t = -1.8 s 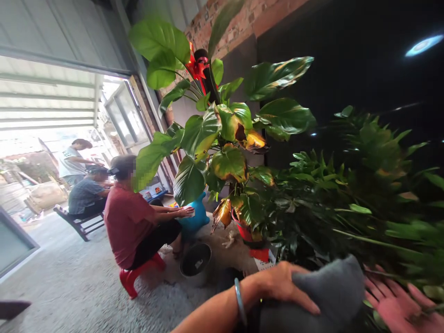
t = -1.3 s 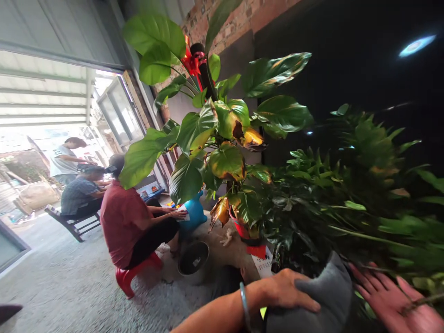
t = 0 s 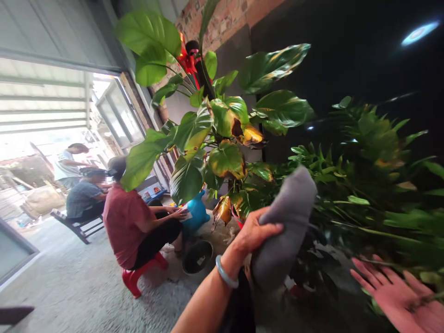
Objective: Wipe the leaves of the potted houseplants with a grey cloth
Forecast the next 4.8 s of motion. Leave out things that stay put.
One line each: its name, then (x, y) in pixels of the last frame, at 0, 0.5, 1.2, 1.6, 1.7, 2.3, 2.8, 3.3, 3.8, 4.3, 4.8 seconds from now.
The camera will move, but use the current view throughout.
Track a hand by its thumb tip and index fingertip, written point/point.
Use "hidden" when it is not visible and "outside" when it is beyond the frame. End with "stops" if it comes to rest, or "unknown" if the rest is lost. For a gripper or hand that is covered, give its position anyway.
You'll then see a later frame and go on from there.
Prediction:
grey cloth: (284, 229) (273, 235) (256, 212) (259, 267) (256, 230) (259, 248) (269, 258) (279, 261) (328, 297) (305, 304) (307, 277)
left hand: (288, 229)/(287, 219) (271, 238)/(270, 228) (259, 205)/(256, 200) (263, 244)/(259, 240) (257, 210)/(253, 205) (261, 233)/(258, 231) (270, 234)/(269, 238) (280, 238)/(273, 238) (326, 297)/(328, 280) (307, 297)/(316, 285) (306, 274)/(316, 264)
right hand: (388, 275)/(374, 252) (387, 275)/(377, 256) (380, 271)/(370, 251) (385, 268)/(372, 251) (384, 266)/(371, 250) (389, 266)/(377, 252) (391, 269)/(380, 252) (389, 270)/(376, 257) (393, 268)/(377, 257) (391, 269)/(377, 255) (388, 267)/(376, 254)

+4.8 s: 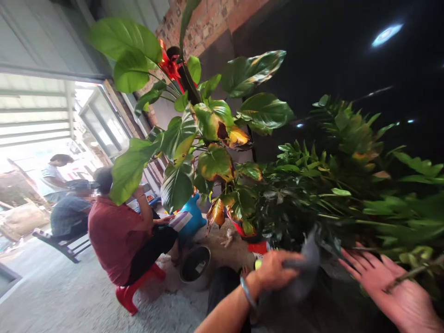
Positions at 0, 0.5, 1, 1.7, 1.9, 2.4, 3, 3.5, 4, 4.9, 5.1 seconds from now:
grey cloth: (300, 273) (296, 231) (288, 228) (261, 226) (274, 288) (293, 292) (304, 297) (299, 264) (298, 232) (302, 284) (291, 226)
left hand: (298, 270)/(307, 258) (296, 223)/(296, 208) (287, 230)/(286, 215) (261, 219)/(258, 212) (271, 264)/(268, 263) (294, 279)/(289, 278) (300, 303)/(305, 295) (301, 261)/(305, 251) (298, 229)/(299, 220) (304, 279)/(309, 265) (289, 235)/(291, 223)
right hand: (372, 254)/(361, 243) (372, 253)/(360, 243) (370, 252)/(356, 241) (363, 247)/(354, 237) (365, 246)/(351, 237) (353, 248)/(347, 243) (359, 251)/(348, 241) (368, 255)/(359, 243) (368, 255)/(359, 242) (371, 256)/(357, 241) (372, 255)/(360, 241)

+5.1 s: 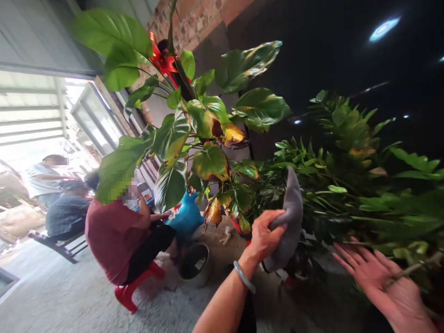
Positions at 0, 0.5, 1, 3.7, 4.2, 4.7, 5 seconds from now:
grey cloth: (287, 224) (295, 228) (303, 243) (259, 276) (266, 253) (272, 249) (278, 273)
left hand: (286, 233)/(288, 221) (288, 239)/(290, 225) (290, 251)/(295, 236) (251, 250)/(249, 249) (261, 234)/(258, 231) (265, 230)/(260, 227) (274, 258)/(268, 249)

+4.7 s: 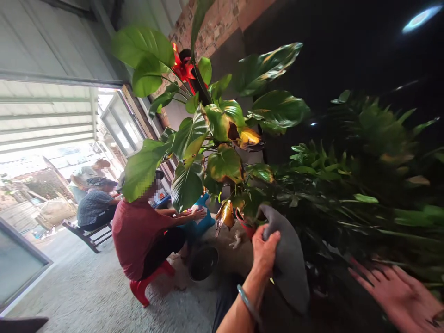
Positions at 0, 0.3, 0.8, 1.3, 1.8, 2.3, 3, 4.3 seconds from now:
grey cloth: (289, 257) (295, 285) (319, 292) (323, 298) (344, 291) (317, 257) (338, 314) (344, 270)
left hand: (281, 237)/(275, 233) (292, 268)/(284, 257) (314, 280)/(315, 272) (314, 276)/(323, 269) (334, 280)/(349, 274) (310, 256)/(322, 252) (313, 306)/(331, 298) (324, 276)/(342, 264)

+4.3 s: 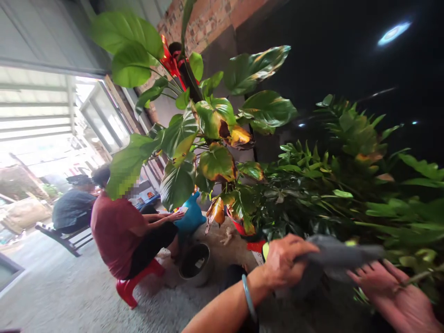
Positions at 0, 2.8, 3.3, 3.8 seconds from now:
grey cloth: (323, 259) (305, 226) (257, 223) (269, 225)
left hand: (305, 266)/(320, 254) (247, 219)/(251, 221) (256, 226)/(253, 228) (257, 230)/(256, 234)
right hand: (372, 260)/(364, 252) (300, 228)/(302, 229) (254, 236)/(258, 228) (263, 227)/(267, 219)

